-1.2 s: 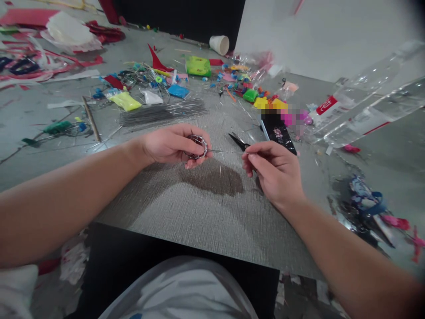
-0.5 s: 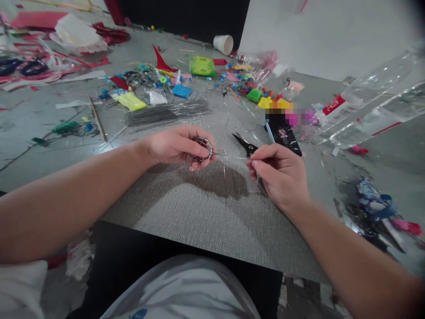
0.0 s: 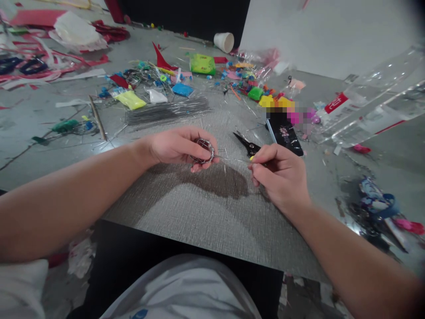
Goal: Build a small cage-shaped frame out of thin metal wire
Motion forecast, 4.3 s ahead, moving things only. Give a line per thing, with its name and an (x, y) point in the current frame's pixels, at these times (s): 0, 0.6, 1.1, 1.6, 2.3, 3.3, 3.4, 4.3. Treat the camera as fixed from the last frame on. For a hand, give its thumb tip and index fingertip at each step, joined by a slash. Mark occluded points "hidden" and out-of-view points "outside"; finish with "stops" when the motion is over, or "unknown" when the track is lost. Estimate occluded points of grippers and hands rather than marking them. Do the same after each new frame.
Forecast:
small twisted silver wire frame: (207, 151) (206, 151) (199, 143) (201, 147) (205, 149) (208, 141) (208, 142) (204, 139)
left hand: (213, 159)/(213, 161) (212, 158)/(214, 159) (206, 151)/(206, 153) (207, 156)/(208, 158) (211, 158)/(215, 160) (217, 148)/(214, 152) (217, 149)/(214, 152) (215, 143)/(213, 146)
right hand: (251, 166)/(260, 168) (249, 164)/(255, 164) (244, 169)/(247, 168) (243, 168)/(244, 167) (241, 161)/(239, 170) (250, 158)/(255, 154) (249, 158)/(254, 157) (248, 160)/(246, 158)

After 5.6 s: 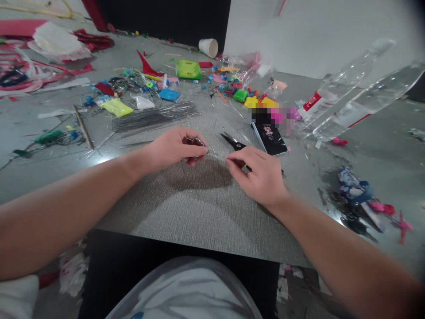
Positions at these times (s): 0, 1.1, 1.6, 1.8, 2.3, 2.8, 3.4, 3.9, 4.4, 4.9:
small twisted silver wire frame: (197, 145) (200, 151) (199, 148) (199, 143) (191, 128) (191, 132) (198, 136) (196, 150) (201, 146) (205, 155)
thin straight wire strand: (214, 175) (214, 175) (214, 175) (214, 179) (213, 189) (213, 216) (207, 244) (217, 141) (215, 160) hidden
left hand: (206, 152)/(205, 156) (209, 158)/(207, 159) (209, 156)/(207, 156) (211, 150)/(210, 149) (196, 122)/(196, 118) (200, 126)/(196, 124) (205, 139)/(205, 134) (204, 150)/(202, 147) (207, 150)/(206, 148) (212, 161)/(211, 158)
right hand: (233, 162)/(227, 164) (231, 161)/(231, 161) (230, 162)/(229, 152) (237, 158)/(237, 143) (213, 215)/(214, 211) (222, 255)/(213, 244) (224, 269)/(207, 276) (217, 125)/(223, 138) (221, 133)/(225, 142) (214, 133)/(219, 141)

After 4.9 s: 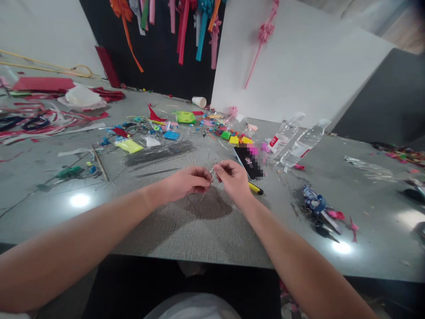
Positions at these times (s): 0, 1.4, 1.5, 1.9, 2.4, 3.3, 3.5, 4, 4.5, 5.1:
right hand: (213, 166)/(216, 170) (198, 195)/(202, 165) (198, 197)/(203, 164) (203, 188)/(207, 171) (212, 178)/(212, 176) (212, 175)/(213, 186) (213, 174)/(213, 187) (214, 171)/(215, 183) stops

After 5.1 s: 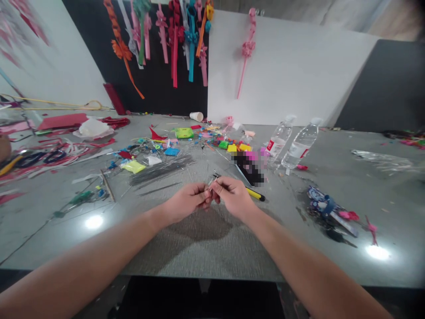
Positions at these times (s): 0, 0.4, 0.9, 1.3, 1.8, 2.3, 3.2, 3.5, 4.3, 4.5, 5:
small twisted silver wire frame: (209, 190) (204, 194) (198, 197) stops
left hand: (214, 191)/(209, 201) (215, 201)/(210, 198) (209, 183)/(208, 189) (209, 183)/(209, 190) (209, 184)/(208, 191) (210, 183)/(207, 188) stops
right hand: (211, 183)/(214, 194) (208, 191)/(211, 196) (210, 193)/(209, 195) (213, 192)/(213, 198) (211, 192)/(211, 198) (211, 192)/(214, 197) stops

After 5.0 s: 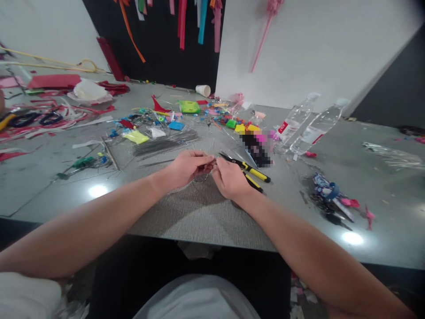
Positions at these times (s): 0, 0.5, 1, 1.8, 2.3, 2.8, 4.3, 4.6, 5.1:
small twisted silver wire frame: (204, 172) (203, 172) (203, 172) (202, 173) (204, 171) (207, 169) (212, 170) stops
left hand: (216, 157)/(213, 163) (216, 158)/(213, 163) (215, 157)/(213, 162) (213, 162)/(212, 158) (210, 170)/(209, 168) (212, 162)/(214, 159) (214, 175)/(217, 170) (218, 172)/(216, 175) (215, 169)/(215, 172)
right hand: (214, 167)/(214, 172) (213, 168)/(212, 171) (214, 166)/(213, 171) (223, 154)/(223, 158) (224, 159)/(228, 158) (226, 159)/(225, 158) (226, 154)/(226, 155) stops

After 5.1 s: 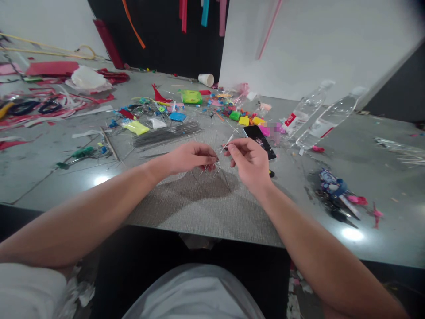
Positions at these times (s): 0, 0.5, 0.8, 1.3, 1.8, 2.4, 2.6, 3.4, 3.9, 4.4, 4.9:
small twisted silver wire frame: (212, 165) (214, 166) (214, 168) (217, 164) (220, 165) (223, 164) (222, 161) (214, 165) (212, 170) (209, 175) (210, 175)
left hand: (217, 162)/(217, 164) (217, 167)/(218, 163) (216, 169)/(216, 162) (218, 162)/(217, 157) (216, 158)/(216, 157) (217, 158)/(215, 157) (216, 159)/(215, 154) (211, 162)/(207, 157) (212, 164)/(208, 159) (214, 167)/(210, 162) (213, 167)/(212, 163)
right hand: (230, 145)/(229, 146) (237, 142)/(237, 143) (228, 152)/(226, 149) (229, 151)/(227, 148) (230, 152)/(229, 147) (234, 149)/(234, 144) (237, 146)/(237, 143) (234, 152)/(235, 150) (236, 153)/(236, 152) (235, 156)/(236, 153) (234, 160)/(234, 154)

